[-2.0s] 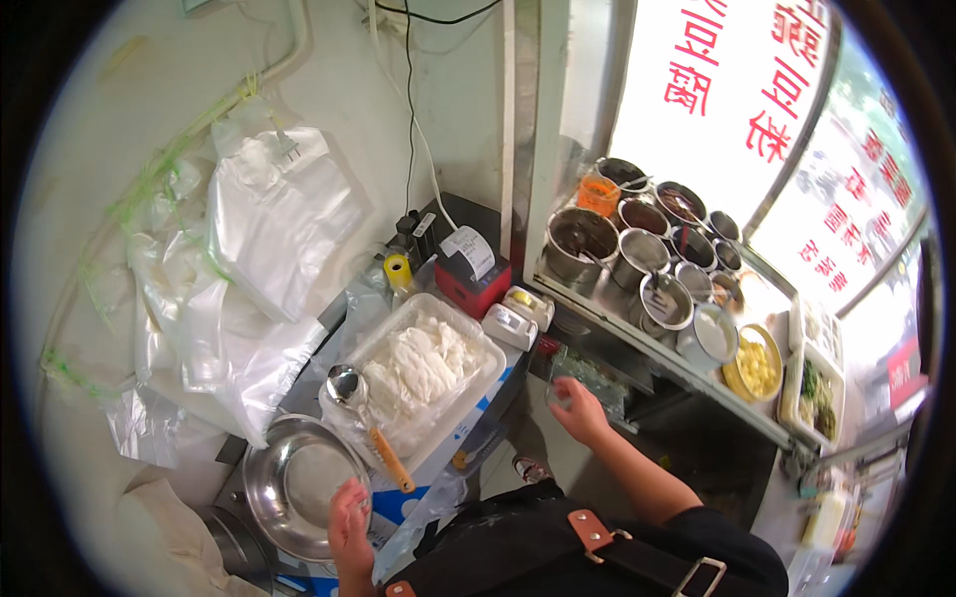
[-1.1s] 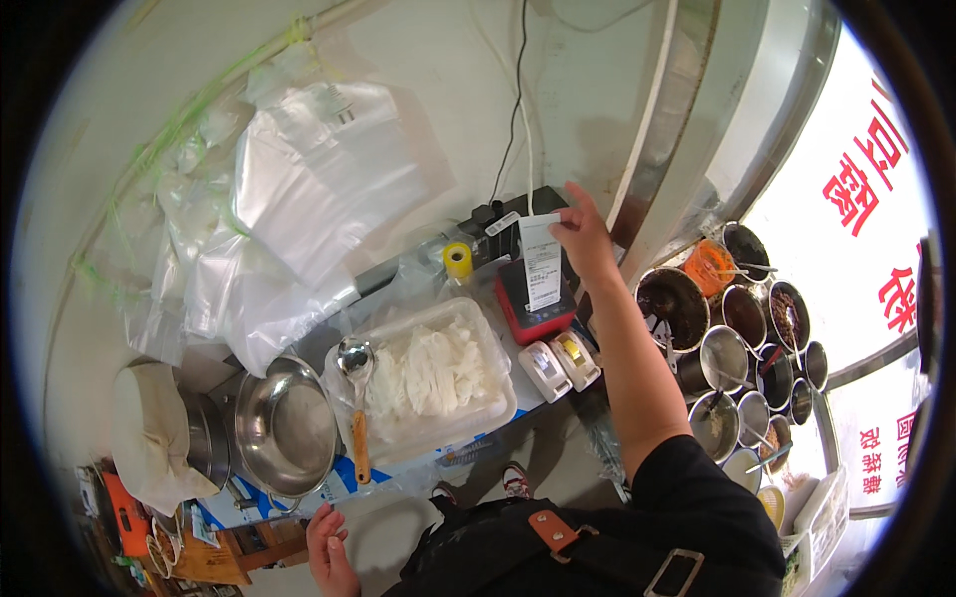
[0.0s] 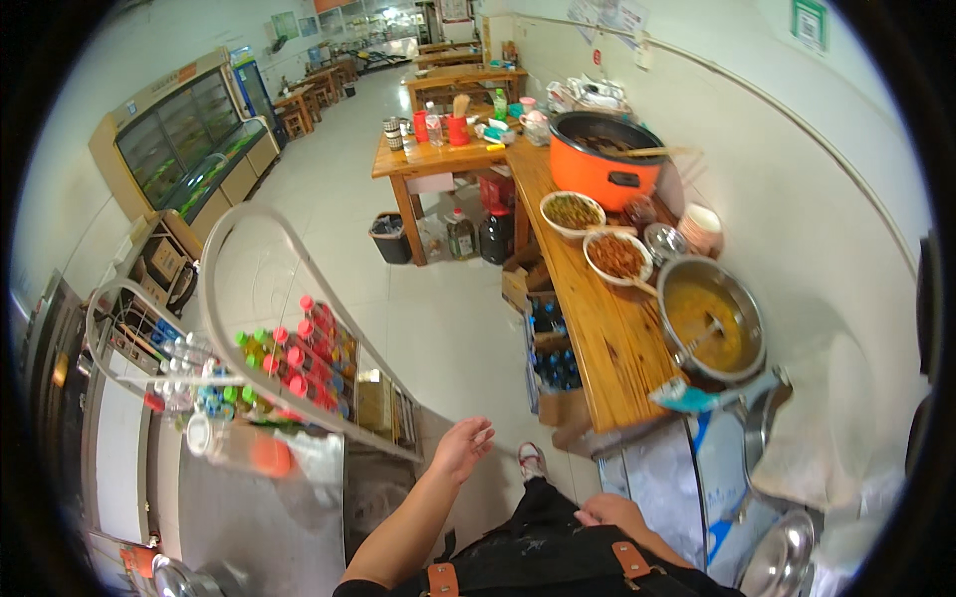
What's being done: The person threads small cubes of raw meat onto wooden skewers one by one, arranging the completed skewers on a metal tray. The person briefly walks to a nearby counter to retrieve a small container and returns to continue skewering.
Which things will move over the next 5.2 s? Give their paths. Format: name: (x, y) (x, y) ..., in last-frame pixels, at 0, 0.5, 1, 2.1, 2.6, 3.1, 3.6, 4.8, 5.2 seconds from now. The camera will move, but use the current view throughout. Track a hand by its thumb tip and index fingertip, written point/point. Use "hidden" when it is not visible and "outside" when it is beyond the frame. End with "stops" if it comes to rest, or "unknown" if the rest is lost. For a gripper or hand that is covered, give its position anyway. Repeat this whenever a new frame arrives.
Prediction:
left hand: (476, 422)/(480, 421) (398, 336)/(400, 339) (342, 291)/(342, 297) (299, 168)/(300, 170) (347, 136)/(349, 137) (433, 101)/(437, 101) (492, 114)/(495, 114) (492, 125)/(502, 124) (508, 96)/(513, 98)
right hand: (577, 518)/(586, 517) (461, 264)/(469, 267) (415, 208)/(424, 212) (407, 139)/(410, 145) (414, 144)/(416, 151) (406, 132)/(406, 137) (393, 119)/(393, 119) (491, 125)/(497, 126) (494, 130)/(497, 131)

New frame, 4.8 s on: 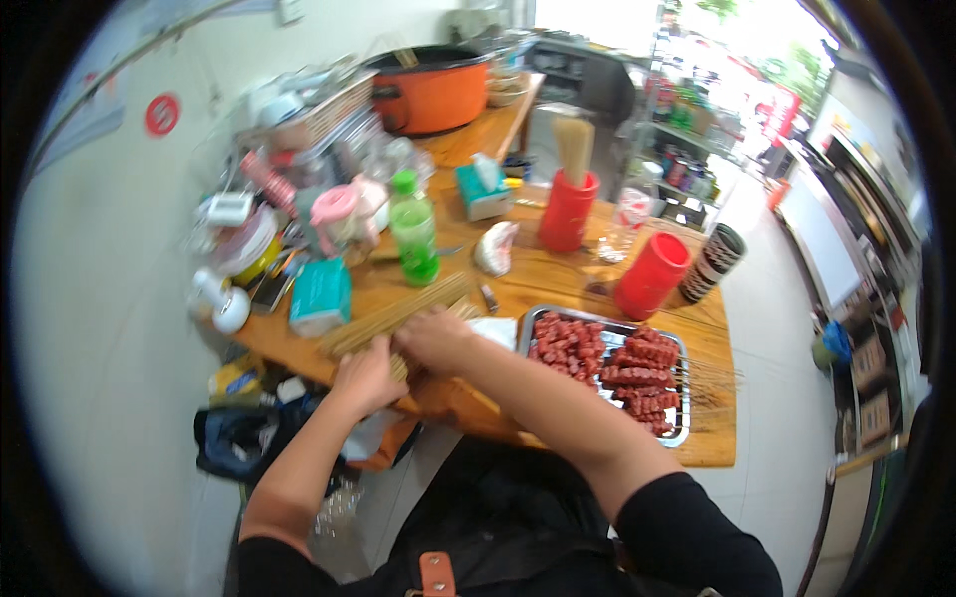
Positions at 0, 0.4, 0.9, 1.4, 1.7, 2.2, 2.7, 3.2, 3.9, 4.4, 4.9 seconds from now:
large bundle of brown wooden skewers: (414, 331) (406, 365) (682, 140) (707, 198) (722, 190) (676, 228) stops
small bunch of wooden skewers: hidden hidden hidden hidden hidden hidden hidden (794, 210) (661, 409) (633, 445) (628, 449)
left hand: (400, 387)/(382, 350) (271, 398)/(276, 362) (316, 360)/(327, 335) (657, 224)/(656, 210) (658, 265)/(657, 229) (674, 250)/(673, 219) (671, 256)/(663, 211) (584, 341)/(589, 325) (582, 347)/(593, 340) (582, 374)/(583, 368) (591, 387)/(589, 379)
right hand: (419, 355)/(406, 343) (412, 362)/(405, 357) (625, 159)/(636, 151) (680, 201)/(686, 199) (697, 189)/(701, 187) (673, 244)/(686, 233) (700, 245)/(705, 249) (815, 196)/(800, 192) (648, 444)/(655, 406) (615, 476)/(606, 469) (610, 483)/(604, 474)

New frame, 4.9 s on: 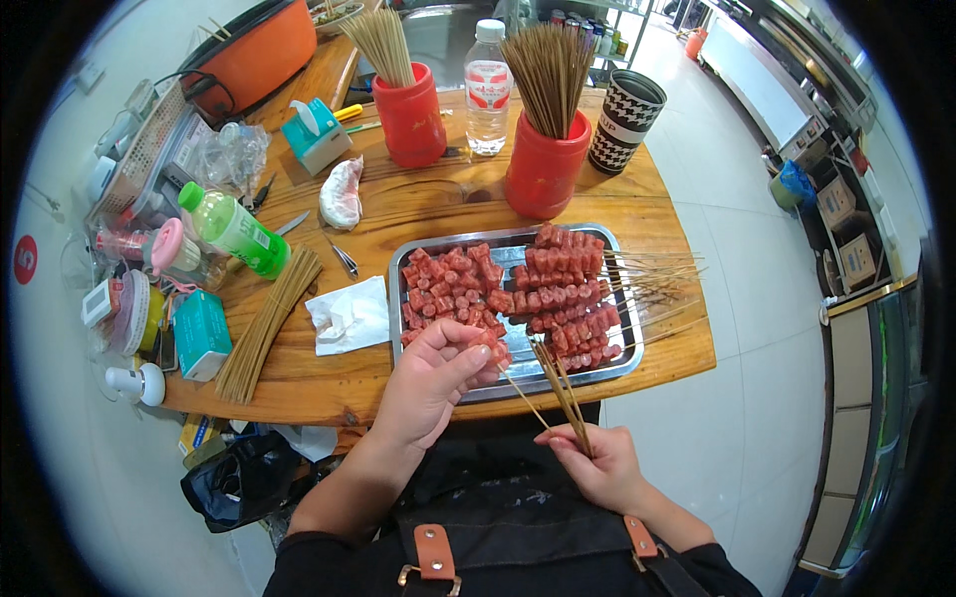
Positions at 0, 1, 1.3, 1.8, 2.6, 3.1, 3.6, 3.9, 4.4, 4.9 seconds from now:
small bunch of wooden skewers: (565, 398) (576, 376) (572, 381) (565, 386) (601, 378) (578, 387) (570, 391) (573, 403) (631, 335) (704, 301)
wooden skewer with meat cubes: (523, 397) (542, 396) (536, 407) (528, 409) (553, 388) (537, 405) (532, 409) (528, 406) (574, 309) (574, 310)
left hand: (478, 348)/(476, 335) (468, 352)/(468, 327) (468, 345)/(460, 333) (461, 334)/(468, 319) (481, 363)/(481, 337) (478, 335)/(481, 323) (484, 343)/(488, 332) (507, 374)/(511, 364) (420, 348)/(417, 316) (491, 313)/(501, 293)
right hand: (551, 447)/(542, 436) (556, 428)/(542, 424) (550, 432)/(538, 430) (545, 438)/(534, 434) (563, 428)/(553, 423) (558, 439)/(547, 433) (552, 446)/(543, 439) (546, 455)/(538, 447) (661, 336)/(654, 325) (694, 354)/(690, 293)

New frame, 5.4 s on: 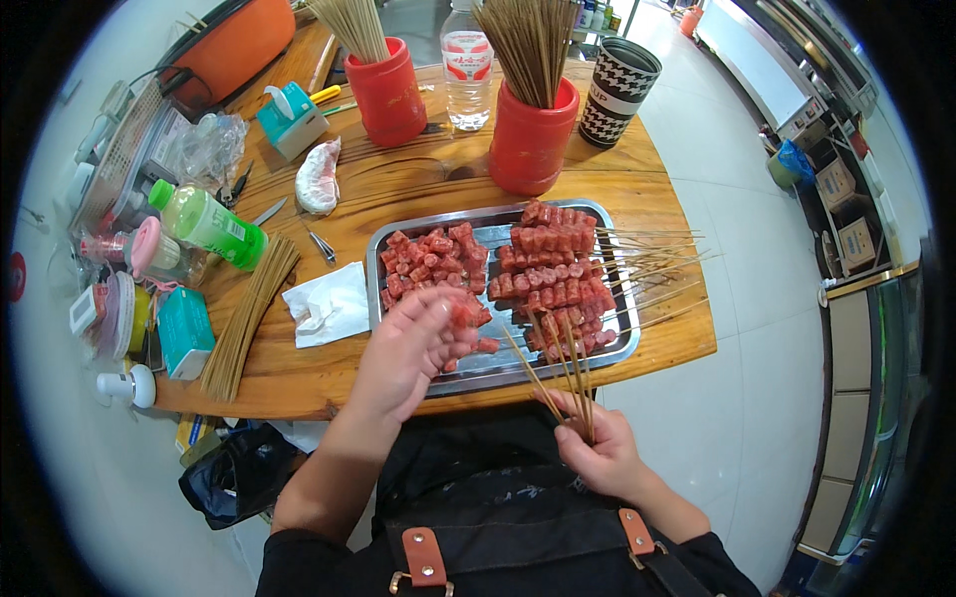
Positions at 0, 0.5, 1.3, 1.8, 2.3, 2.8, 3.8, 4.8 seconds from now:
small bunch of wooden skewers: (569, 376) (570, 386) (557, 399) (565, 378) (555, 385) (585, 367) (578, 377) (573, 379)
wooden skewer with meat cubes: (530, 373) (523, 390) (512, 396) (534, 393) (523, 404) (543, 381) (538, 385) (531, 385)
left hand: (442, 305)/(459, 294) (451, 334)/(457, 324) (512, 410)/(510, 400) (459, 310)/(446, 293) (451, 331)/(460, 324) (473, 357)/(471, 342) (494, 360)/(490, 358) (454, 342)/(442, 320)
right hand: (561, 433)/(543, 387) (551, 438)/(537, 432) (537, 450)/(523, 438) (549, 428)/(536, 415) (539, 437)/(525, 421) (555, 418)/(541, 415) (556, 426)/(542, 415) (555, 430)/(540, 424)

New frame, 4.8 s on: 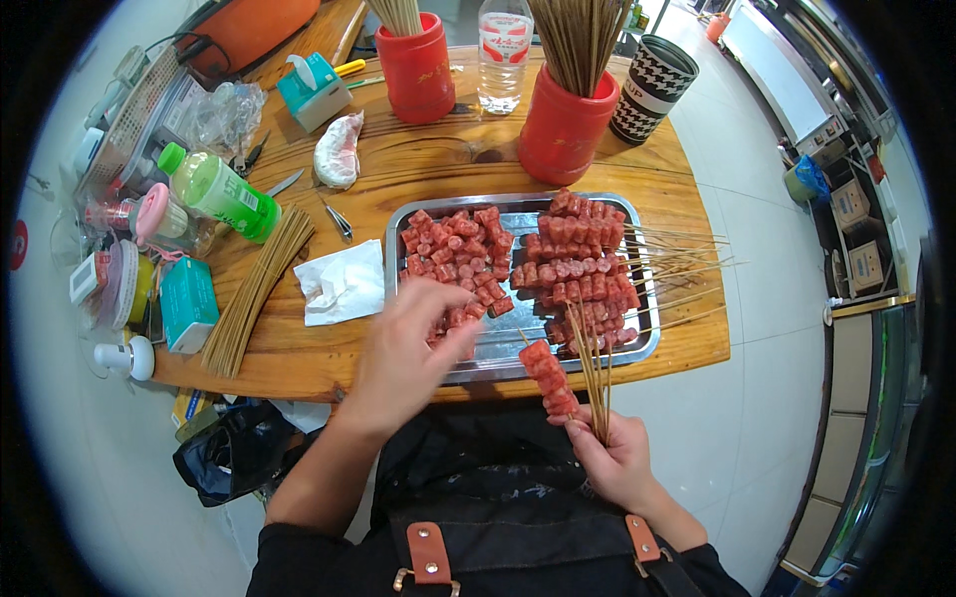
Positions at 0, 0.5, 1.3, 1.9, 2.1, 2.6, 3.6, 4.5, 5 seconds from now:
small bunch of wooden skewers: (592, 376) (582, 377) (607, 368) (597, 378) (591, 382) (599, 279) (551, 383) (570, 391) (566, 400)
wooden skewer with meat cubes: (548, 379) (540, 385) (562, 369) (557, 384) (554, 388) (581, 239) (581, 230) stops
wooden skewer with meat cubes: hidden hidden hidden hidden hidden hidden hidden (523, 385) (530, 405)
left hand: (474, 329)/(463, 306) (465, 330)/(456, 306) (493, 315)/(492, 305) (507, 315)/(520, 307) (514, 332)/(522, 323) (476, 336)/(478, 297) (506, 347)/(519, 342) (459, 317)/(477, 309) (510, 380)/(521, 377)
right hand: (570, 427)/(555, 420) (563, 434)/(551, 421) (581, 417)/(566, 407) (578, 431)/(566, 417) (576, 436)/(564, 422) (659, 288)/(656, 275) (551, 430)/(530, 401) (555, 436)/(540, 421) (548, 443)/(535, 424)

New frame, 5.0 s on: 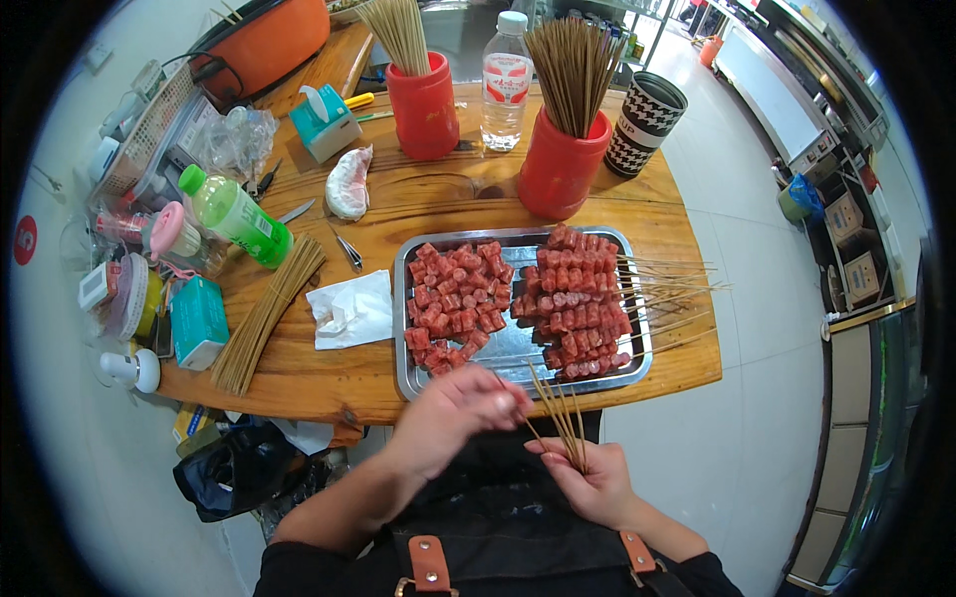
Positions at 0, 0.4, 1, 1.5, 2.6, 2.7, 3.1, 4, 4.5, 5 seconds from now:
small bunch of wooden skewers: (563, 421) (581, 395) (563, 404) (562, 418) (585, 398) (580, 398) (569, 399) (566, 409) (574, 399) (565, 402)
wooden skewer with meat cubes: (529, 425) (541, 400) (532, 417) (531, 431) (550, 412) (546, 412) (539, 415) (534, 424) (537, 411) (528, 410)
left hand: (510, 401)/(521, 399) (474, 337)/(461, 319) (472, 339)/(474, 328) (494, 373)/(493, 364) (466, 376)/(463, 361) (471, 376)/(470, 362) (467, 368)/(472, 351) (472, 357)/(485, 355) (442, 328)/(427, 321) (468, 332)/(469, 321)
right hand: (546, 461)/(534, 444) (559, 438)/(547, 417) (548, 449)/(536, 432) (542, 464)/(529, 443) (560, 445)/(549, 435) (559, 446)/(549, 436) (553, 449)/(544, 439) (547, 457)/(541, 451) (555, 445)/(541, 443) (549, 449)/(539, 438)

